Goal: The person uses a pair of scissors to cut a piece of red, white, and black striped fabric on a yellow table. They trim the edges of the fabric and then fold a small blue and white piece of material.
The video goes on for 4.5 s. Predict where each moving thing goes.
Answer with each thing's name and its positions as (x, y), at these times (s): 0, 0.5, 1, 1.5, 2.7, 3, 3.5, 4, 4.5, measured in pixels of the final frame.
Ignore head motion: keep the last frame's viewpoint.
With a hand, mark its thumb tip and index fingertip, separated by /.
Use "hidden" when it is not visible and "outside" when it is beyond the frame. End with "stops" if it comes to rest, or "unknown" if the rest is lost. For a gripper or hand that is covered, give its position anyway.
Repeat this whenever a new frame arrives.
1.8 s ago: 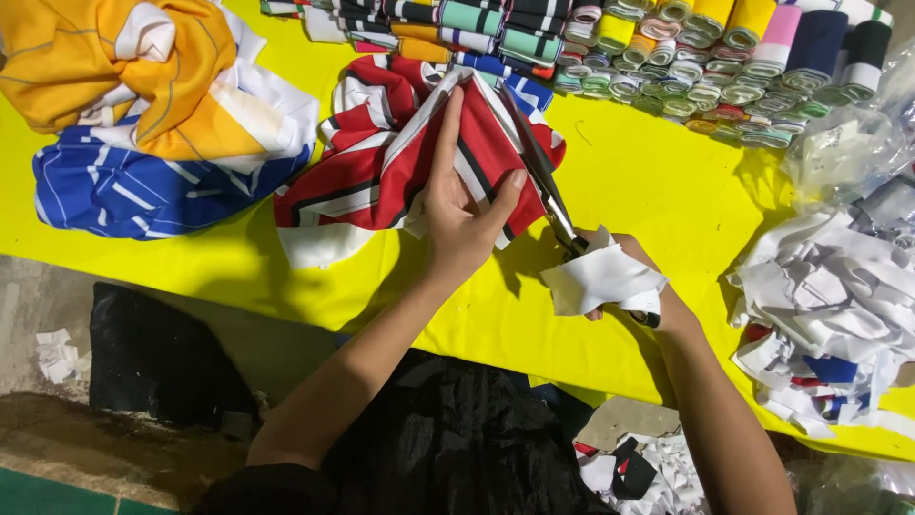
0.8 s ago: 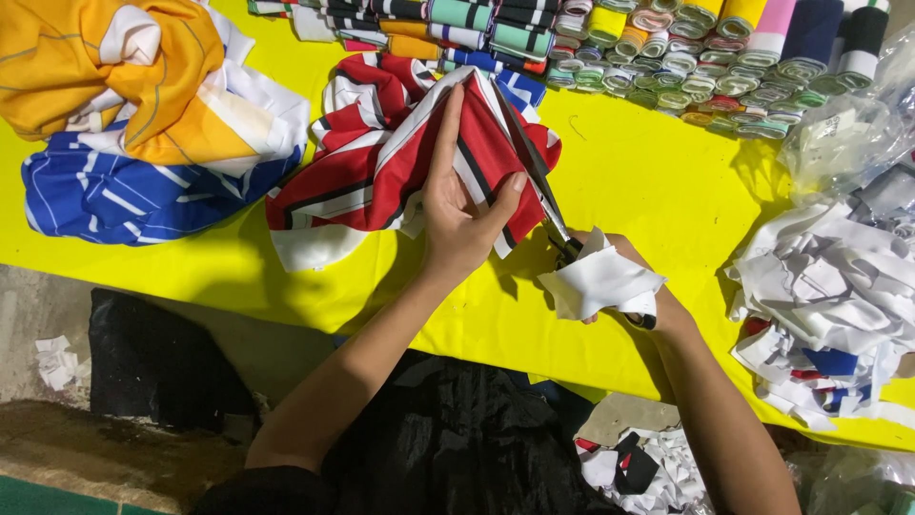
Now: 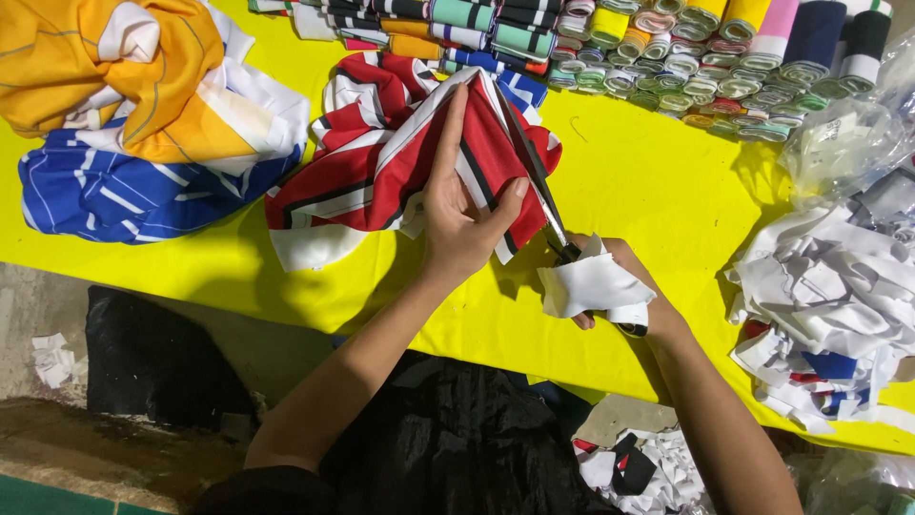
white fabric scrap: (595, 285) (591, 286) (594, 288) (589, 288) (597, 290) (612, 296) (608, 301) stops
left hand: (522, 178)/(458, 91) (522, 180)/(461, 94) (528, 185)/(467, 95) (531, 186)/(469, 96) (532, 194)/(479, 105) (476, 155)/(444, 101) (484, 163)/(448, 94) (503, 172)/(460, 92) (505, 174)/(467, 93)
right hand: (556, 247)/(556, 240) (558, 254)/(558, 245) (550, 251)/(550, 240) (552, 261)/(553, 247) (548, 266)/(550, 247) (556, 270)/(557, 248) (552, 278)/(554, 253) (558, 286)/(560, 258) (560, 293)/(561, 263)

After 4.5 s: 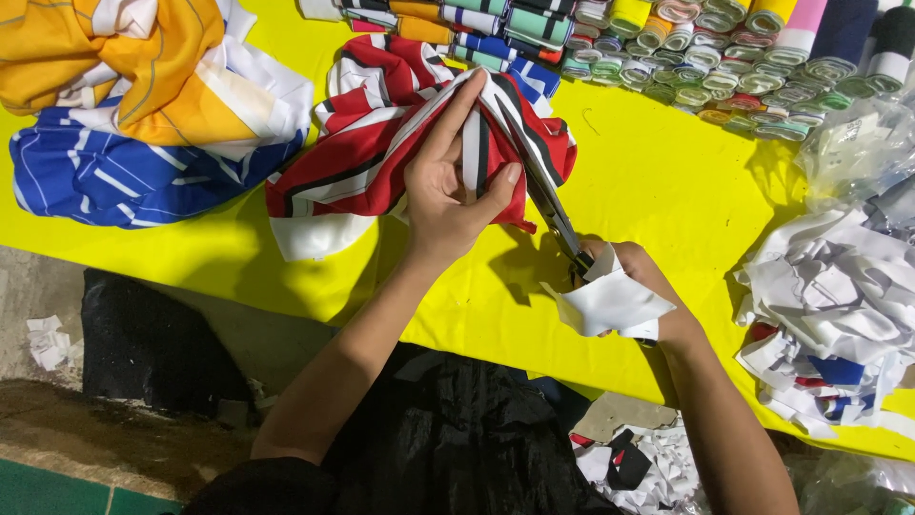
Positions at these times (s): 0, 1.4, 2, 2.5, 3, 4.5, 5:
white fabric scrap: (612, 300) (606, 300) (638, 295) (643, 296) (639, 294) (626, 300) (620, 299)
left hand: (516, 168)/(479, 83) (519, 170)/(480, 87) (467, 133)/(439, 82) (424, 114)/(422, 71) (462, 132)/(401, 63) (498, 160)/(464, 65) (511, 173)/(478, 76)
right hand: (566, 291)/(567, 260) (581, 330)/(585, 291) (571, 308)/(562, 251) (581, 308)/(572, 255) (579, 310)/(571, 258) (586, 307)/(578, 264) (578, 299)/(571, 259)

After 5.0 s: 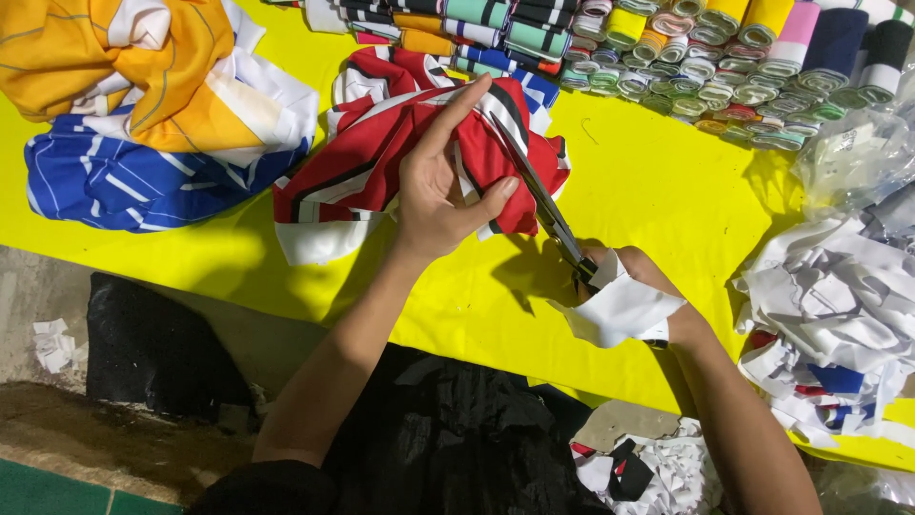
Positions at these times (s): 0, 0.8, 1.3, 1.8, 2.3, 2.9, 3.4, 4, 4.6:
left hand: (512, 181)/(480, 86) (516, 176)/(474, 83) (520, 181)/(476, 83) (521, 184)/(479, 82) (523, 188)/(481, 85) (523, 192)/(480, 84) (493, 159)/(459, 87) (504, 172)/(478, 95) (518, 188)/(488, 91)

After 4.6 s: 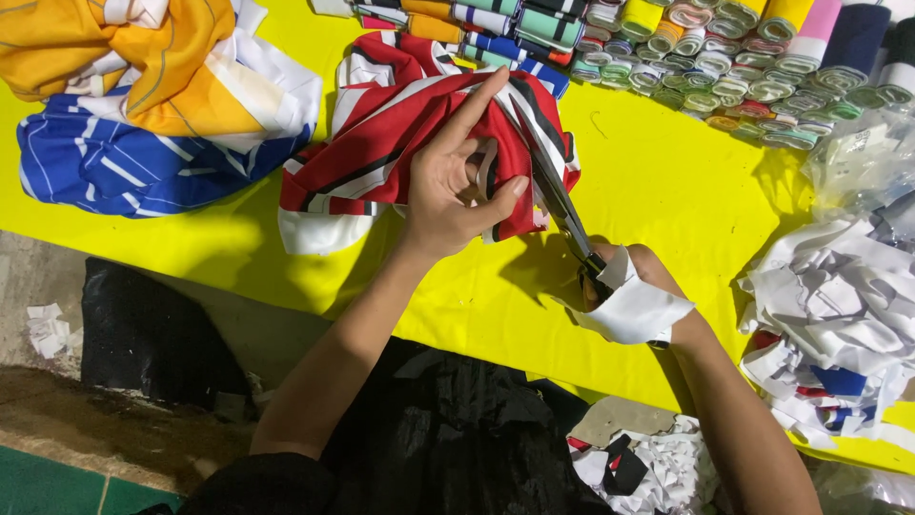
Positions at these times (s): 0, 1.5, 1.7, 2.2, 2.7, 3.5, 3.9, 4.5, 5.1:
left hand: (527, 181)/(500, 79) (532, 186)/(499, 74) (530, 183)/(500, 71) (496, 143)/(459, 82) (518, 162)/(479, 86) (528, 171)/(483, 82) (528, 177)/(485, 84) (533, 181)/(494, 85) (533, 189)/(492, 87)
right hand: (579, 298)/(576, 268) (584, 288)/(601, 291) (578, 299)/(588, 288) (583, 292)/(586, 282) (580, 292)/(575, 274) (575, 291)/(582, 278) (575, 291)/(587, 285) (576, 287)/(589, 283) (577, 292)/(592, 293)

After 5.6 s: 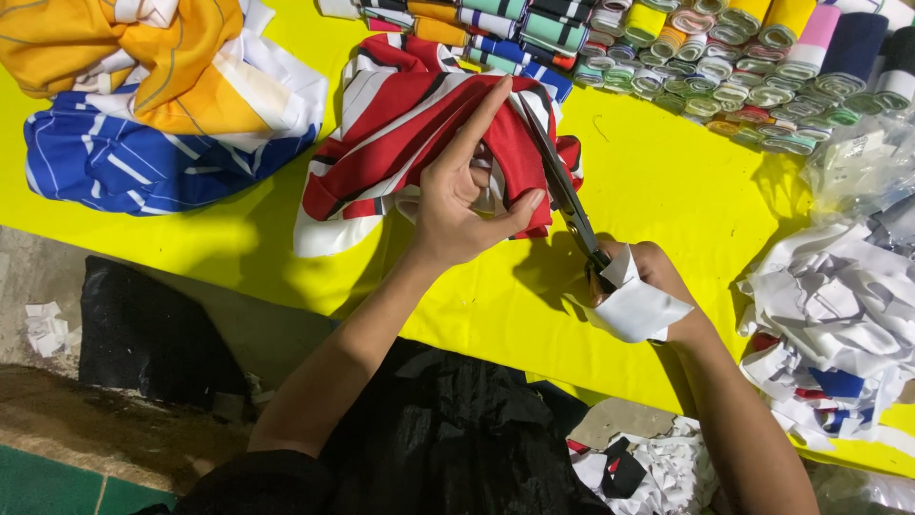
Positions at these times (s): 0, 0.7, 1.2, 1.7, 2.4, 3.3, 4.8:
left hand: (540, 200)/(506, 95) (511, 152)/(484, 84) (530, 174)/(493, 84) (530, 174)/(495, 82) (534, 181)/(497, 82) (531, 185)/(497, 83) (535, 185)/(502, 89)
right hand: (584, 298)/(597, 292) (584, 299)/(597, 293) (583, 294)/(582, 271) (585, 295)/(593, 285) (581, 302)/(593, 299) stops

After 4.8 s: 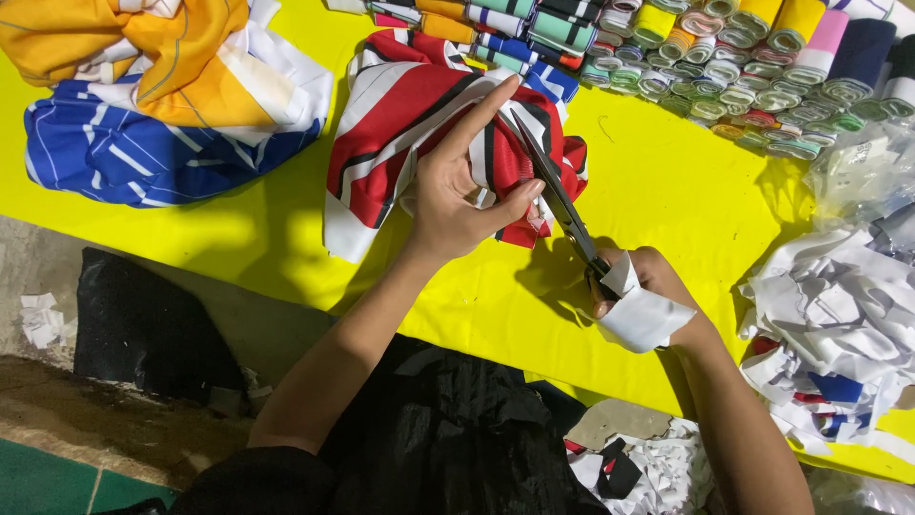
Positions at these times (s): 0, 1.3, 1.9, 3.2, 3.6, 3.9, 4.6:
black-handled scissors: (582, 239) (641, 199) (657, 214) (674, 224) stops
red, white and black striped fabric: (449, 140) (442, 151) (448, 154) (462, 172) (463, 166) stops
white fabric scrap: (643, 310) (609, 274) (618, 287) stops
small blue and white fabric piece: (555, 84) (555, 84) (555, 84) (555, 84) (540, 122) (544, 118) (600, 129)
left hand: (542, 184)/(513, 85) (449, 203)/(433, 166) (471, 189)/(455, 144) (519, 193)/(526, 151) (517, 157)/(499, 155) (512, 156)/(500, 147) (624, 145)/(590, 69)
right hand: (590, 311)/(595, 298) (675, 283)/(684, 248) (703, 292)/(707, 261) (621, 227)/(647, 193) (543, 119)/(563, 85) (559, 101)/(572, 88) (599, 132)/(603, 120)

